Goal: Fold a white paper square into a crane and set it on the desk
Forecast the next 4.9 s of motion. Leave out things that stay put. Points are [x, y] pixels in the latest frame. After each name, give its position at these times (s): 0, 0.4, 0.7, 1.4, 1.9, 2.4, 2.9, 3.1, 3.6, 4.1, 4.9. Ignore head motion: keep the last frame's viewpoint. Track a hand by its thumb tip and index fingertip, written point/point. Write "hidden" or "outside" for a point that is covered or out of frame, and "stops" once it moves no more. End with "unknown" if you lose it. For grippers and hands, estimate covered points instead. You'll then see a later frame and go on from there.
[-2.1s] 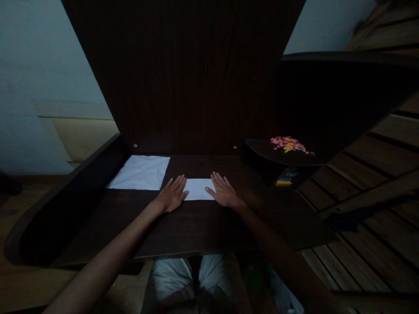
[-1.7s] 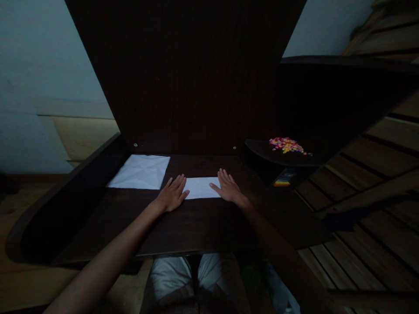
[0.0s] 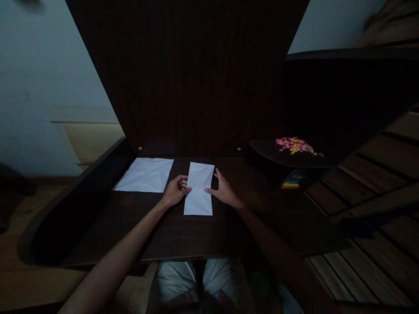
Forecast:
white origami paper: [199, 188] [199, 196] [201, 198] [205, 198] [200, 195] [203, 192] [204, 193] [203, 193] [202, 192] [202, 198] [202, 197]
left hand: [193, 189]/[189, 181] [192, 190]/[188, 189] [186, 186]/[192, 189] [199, 206]/[200, 194] [201, 204]/[200, 186] [200, 204]/[199, 188] [199, 199]/[198, 191] [195, 194]/[195, 191] [193, 192]/[193, 186] [189, 192]/[195, 191] [197, 200]/[198, 198]
right hand: [206, 190]/[216, 167] [207, 190]/[203, 185] [212, 188]/[202, 187] [215, 188]/[204, 188] [200, 198]/[196, 183] [205, 197]/[205, 180] [207, 193]/[207, 179] [208, 191]/[205, 178] [207, 190]/[208, 168] [211, 194]/[200, 190] [207, 197]/[198, 194]

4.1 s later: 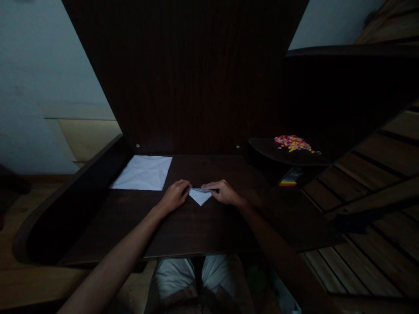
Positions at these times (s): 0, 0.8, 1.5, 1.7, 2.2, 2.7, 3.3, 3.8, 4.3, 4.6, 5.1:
white origami paper: [200, 195] [201, 195] [199, 193] [199, 193] [200, 191] [200, 192] [197, 190] [200, 186] [200, 183] stops
left hand: [188, 190]/[194, 189] [196, 198]/[197, 195] [201, 198]/[199, 187] [201, 200]/[199, 187] [200, 200]/[192, 184] [200, 204]/[192, 183] [191, 187]/[188, 184] [204, 201]/[199, 186] [200, 196]/[199, 191] [198, 195]/[199, 193] [195, 190]/[197, 188]
right hand: [210, 192]/[199, 188] [205, 195]/[197, 192] [201, 195]/[195, 185] [201, 197]/[195, 185] [208, 197]/[205, 183] [208, 196]/[205, 183] [207, 190]/[205, 193] [206, 187]/[208, 189] [207, 184]/[210, 187] stops

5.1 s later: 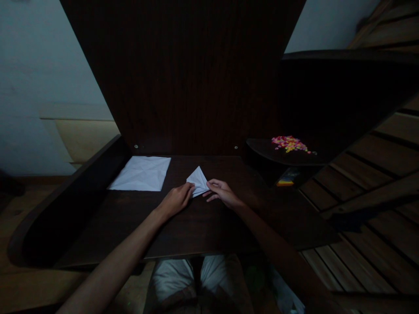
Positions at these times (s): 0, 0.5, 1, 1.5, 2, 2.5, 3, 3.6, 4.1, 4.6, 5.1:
white origami paper: [198, 182] [198, 181] [194, 181] [193, 179] [190, 179] [196, 174] [202, 173] [195, 175] [198, 176] stops
left hand: [194, 191]/[196, 189] [186, 182]/[187, 182] [181, 178]/[181, 180] [178, 176]/[178, 179] [173, 173]/[173, 176] [173, 171]/[170, 174] [186, 183]/[185, 180] [188, 190]/[183, 172] [191, 194]/[188, 178] [191, 193]/[191, 183] [191, 195]/[187, 181]
right hand: [206, 184]/[206, 187] [207, 185]/[208, 181] [205, 188]/[205, 184] [206, 187]/[205, 184] [207, 186]/[207, 182] [215, 179]/[219, 172] [224, 174]/[229, 168] [219, 175]/[221, 172] [209, 181]/[211, 188] [214, 182]/[219, 175] [215, 181]/[214, 179]

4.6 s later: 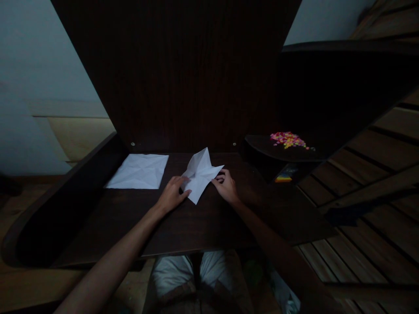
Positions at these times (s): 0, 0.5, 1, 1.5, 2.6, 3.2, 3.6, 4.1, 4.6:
white origami paper: [200, 174] [197, 174] [197, 173] [198, 175] [197, 178] [197, 180] [195, 179] [192, 185] [193, 188]
left hand: [189, 191]/[189, 180] [189, 193]/[185, 178] [187, 190]/[181, 169] [188, 190]/[170, 162] [179, 182]/[164, 161] [187, 187]/[172, 168] stops
right hand: [213, 179]/[217, 172] [213, 178]/[213, 176] [213, 181]/[227, 161] [211, 182]/[215, 169] [209, 186]/[215, 173] unknown

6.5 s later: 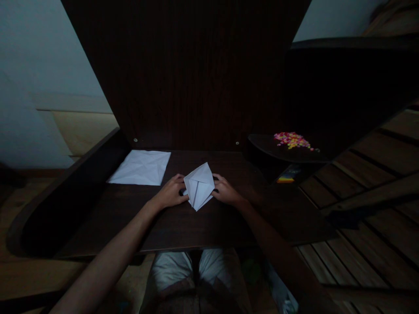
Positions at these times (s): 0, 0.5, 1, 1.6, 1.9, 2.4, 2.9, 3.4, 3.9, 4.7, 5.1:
white origami paper: [199, 186] [199, 189] [198, 191] [199, 195] [199, 192] [200, 194] [199, 192] [200, 186] [198, 185] [199, 187] [199, 191]
left hand: [191, 195]/[193, 192] [190, 195]/[192, 170] [188, 195]/[195, 177] [188, 199]/[196, 190] [198, 198]/[198, 188] [201, 207]/[201, 183] [198, 204]/[198, 180] [188, 190]/[195, 182] [193, 192]/[193, 178] [188, 186]/[191, 181] [188, 186]/[191, 184]
right hand: [209, 191]/[205, 193] [209, 191]/[202, 183] [208, 190]/[201, 180] [211, 192]/[201, 184] [205, 195]/[199, 182] [206, 193]/[198, 182] [205, 192]/[200, 181] [206, 192]/[202, 180] [203, 198]/[202, 178] [209, 186]/[204, 177] [210, 187]/[204, 172]

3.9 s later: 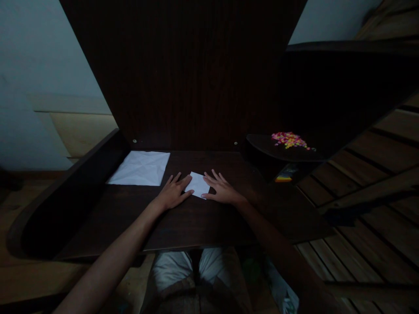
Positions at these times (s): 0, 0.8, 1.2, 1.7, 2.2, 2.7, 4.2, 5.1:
white origami paper: [198, 185] [198, 187] [199, 190] [199, 192] [199, 192] [204, 192] [202, 192] [197, 183]
left hand: [193, 192]/[193, 178] [188, 186]/[191, 181] [188, 186]/[191, 184] [187, 188]/[194, 188] [186, 192]/[195, 191] [200, 198]/[203, 194] [200, 206]/[204, 186] [194, 190]/[195, 187]
right hand: [203, 197]/[202, 178] [209, 186]/[204, 177] [209, 186]/[204, 172] [209, 187]/[201, 188] [204, 190]/[201, 187] [207, 186]/[203, 185] [205, 189]/[200, 188] [209, 191]/[202, 181]

